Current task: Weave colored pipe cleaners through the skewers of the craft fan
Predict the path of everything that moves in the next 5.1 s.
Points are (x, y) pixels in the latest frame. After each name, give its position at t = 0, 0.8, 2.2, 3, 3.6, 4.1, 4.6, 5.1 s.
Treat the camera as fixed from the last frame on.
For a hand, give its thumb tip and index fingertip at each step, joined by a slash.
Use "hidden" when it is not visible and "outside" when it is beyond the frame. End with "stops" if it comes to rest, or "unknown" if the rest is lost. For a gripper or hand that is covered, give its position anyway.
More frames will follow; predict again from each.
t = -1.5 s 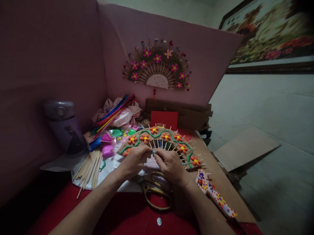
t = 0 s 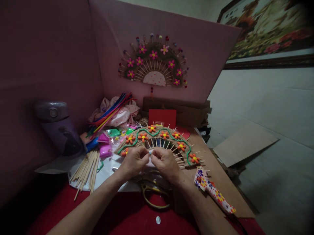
left hand: (153, 154)/(149, 159) (151, 153)/(149, 156) (150, 149)/(149, 149) (150, 151)/(150, 155) (150, 155)/(149, 161) (151, 157)/(150, 164) (148, 155)/(147, 162) (152, 151)/(151, 154)
right hand: (153, 155)/(153, 161) (151, 159)/(150, 161) (152, 153)/(150, 155) (153, 151)/(152, 157) (153, 154)/(150, 156) (152, 156)/(151, 161) (151, 153)/(151, 159) (152, 150)/(154, 159)

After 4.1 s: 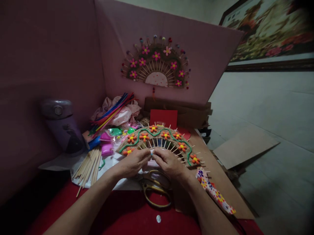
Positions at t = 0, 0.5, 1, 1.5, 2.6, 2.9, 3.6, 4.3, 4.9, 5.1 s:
light blue pipe cleaner: (152, 152) (150, 151) (151, 150) (151, 150) (150, 151) (152, 151) (149, 150) (144, 147) (151, 139) (142, 131)
gold-handled scissors: (151, 187) (151, 187) (151, 187) (151, 187) (151, 187) (151, 187) (151, 187) (151, 187) (145, 184) (144, 181)
left hand: (152, 156)/(151, 163) (150, 154)/(148, 161) (153, 150)/(152, 153) (152, 149)/(150, 151) (150, 147)/(150, 151) (154, 151)/(154, 150) (153, 149)/(149, 153) (145, 143)/(142, 143) (141, 138)/(139, 137) (132, 134)/(131, 132)
right hand: (153, 156)/(152, 161) (153, 152)/(152, 159) (154, 149)/(155, 158) (155, 154)/(150, 152) (155, 155)/(150, 155) (156, 151)/(153, 157) (152, 153)/(150, 161) (152, 158)/(150, 158) (159, 192)/(152, 186) (158, 191)/(149, 180)

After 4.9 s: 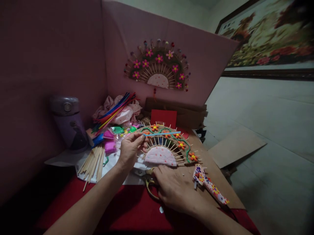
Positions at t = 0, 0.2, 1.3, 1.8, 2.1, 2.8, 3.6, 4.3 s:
light blue pipe cleaner: (162, 134) (155, 126) (167, 135) (168, 145) (168, 147) (169, 139) stops
small blue pipe cleaner ball: hidden hidden hidden hidden hidden (144, 138) (162, 154) (156, 150)
gold-handled scissors: (149, 178) (148, 175) (166, 162) (165, 167) (165, 167) (167, 166) (163, 174) (163, 177)
left hand: (147, 135)/(144, 135) (139, 131)/(136, 130) (151, 141)/(148, 140) (155, 146)/(152, 146) (156, 148)/(152, 149) (146, 139)/(142, 138) (163, 152)/(160, 154) (158, 148)/(155, 150)
right hand: (162, 185)/(156, 180) (162, 184)/(153, 175) (155, 166)/(159, 152) (155, 169)/(156, 165) (155, 170)/(156, 165) (158, 170)/(160, 167) (170, 168)/(166, 169) (159, 149)/(155, 150)

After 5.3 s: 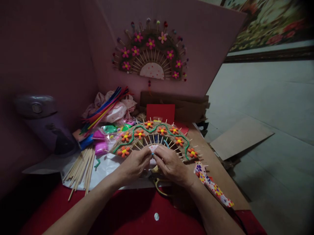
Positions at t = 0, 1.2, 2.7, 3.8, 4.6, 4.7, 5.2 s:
left hand: (153, 156)/(153, 162) (155, 152)/(155, 151) (152, 159)/(149, 162) (154, 154)/(151, 158) stops
right hand: (154, 156)/(153, 161) (154, 151)/(154, 160) (154, 160)/(149, 158) (157, 157)/(152, 154) (159, 154)/(153, 151) (157, 154)/(152, 152) (165, 152)/(160, 150)

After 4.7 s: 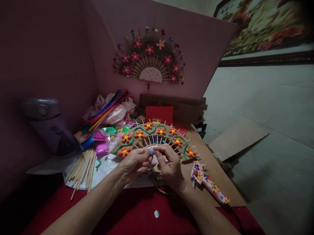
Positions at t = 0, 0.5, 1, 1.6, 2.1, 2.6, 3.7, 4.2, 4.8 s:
small blue pipe cleaner ball: (152, 151) (151, 153) (152, 152) (154, 155) (158, 162) stops
floral-patterned glue gun: (208, 182) (208, 182) (208, 180) (227, 179) (186, 178) (182, 176) stops
left hand: (153, 151)/(152, 156) (154, 153)/(152, 156) (155, 153)/(151, 156) (156, 155)/(155, 158) (161, 162)/(158, 165) stops
right hand: (157, 153)/(152, 151) (164, 151)/(159, 149) (208, 186)/(205, 175) (217, 190)/(215, 193) (180, 185)/(176, 201) (176, 183)/(174, 199) (174, 182)/(174, 197) (175, 183)/(174, 195) (175, 183)/(173, 193)

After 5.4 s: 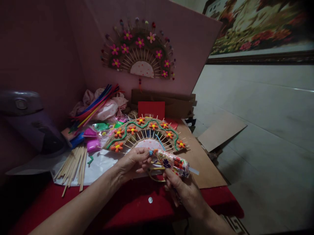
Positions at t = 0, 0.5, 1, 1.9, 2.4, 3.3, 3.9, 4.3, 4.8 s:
small blue pipe cleaner ball: (151, 153) (151, 153) (151, 152) (152, 155) (151, 153) (119, 114) (115, 119) (116, 121) (118, 121)
floral-patterned glue gun: (173, 163) (172, 163) (173, 164) (174, 162) (200, 150) (195, 167) stops
left hand: (153, 152)/(150, 157) (154, 153)/(152, 157) (153, 152)/(152, 157) (154, 154)/(150, 160) (154, 153)/(151, 156) (121, 114)/(119, 117) (119, 118)/(114, 119) (119, 121)/(116, 122) (120, 121)/(118, 122)
right hand: (167, 170)/(166, 182) (166, 171)/(162, 178) (168, 173)/(168, 186) (166, 171)/(163, 180) (200, 159)/(199, 155) (143, 142)/(144, 143) (133, 139)/(134, 140) stops

